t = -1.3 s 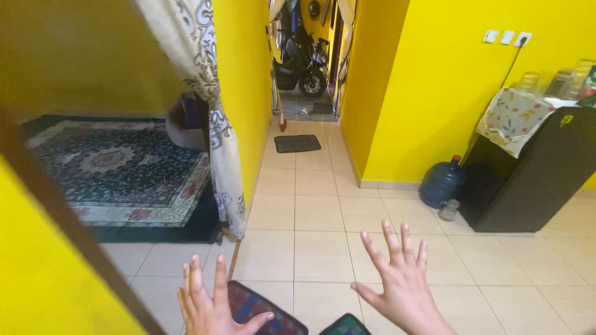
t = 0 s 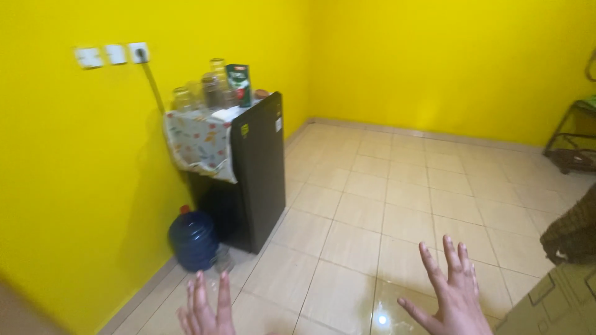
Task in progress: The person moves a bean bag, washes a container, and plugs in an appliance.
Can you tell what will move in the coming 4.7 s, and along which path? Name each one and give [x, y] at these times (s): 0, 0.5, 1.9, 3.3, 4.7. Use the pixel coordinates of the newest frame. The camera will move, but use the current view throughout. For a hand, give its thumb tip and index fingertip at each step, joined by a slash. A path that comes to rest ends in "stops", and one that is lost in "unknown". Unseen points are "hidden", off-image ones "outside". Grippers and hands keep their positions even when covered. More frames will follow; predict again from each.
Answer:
left hand: [258, 317]/[221, 276] [349, 190]/[333, 143] [566, 144]/[581, 114] outside outside
right hand: [402, 300]/[419, 239] [427, 217]/[450, 184] outside outside unknown

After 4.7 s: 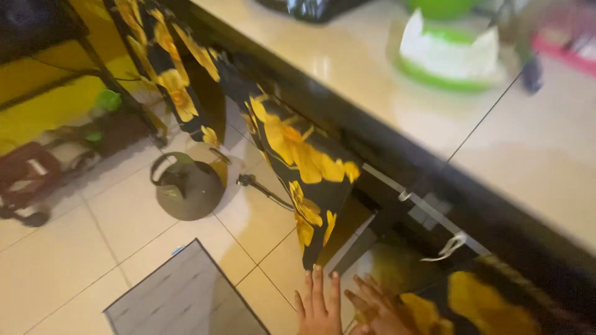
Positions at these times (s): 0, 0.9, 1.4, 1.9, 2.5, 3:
white plastic bag with red print: [390, 302] [390, 302] [390, 302] [390, 302] [388, 306] [376, 299]
black curtain with yellow flowers: [480, 305] outside outside outside outside outside
left hand: [367, 321]/[331, 275] outside/[388, 312] outside/[403, 320] outside outside/[416, 324] [368, 292]/[374, 291]

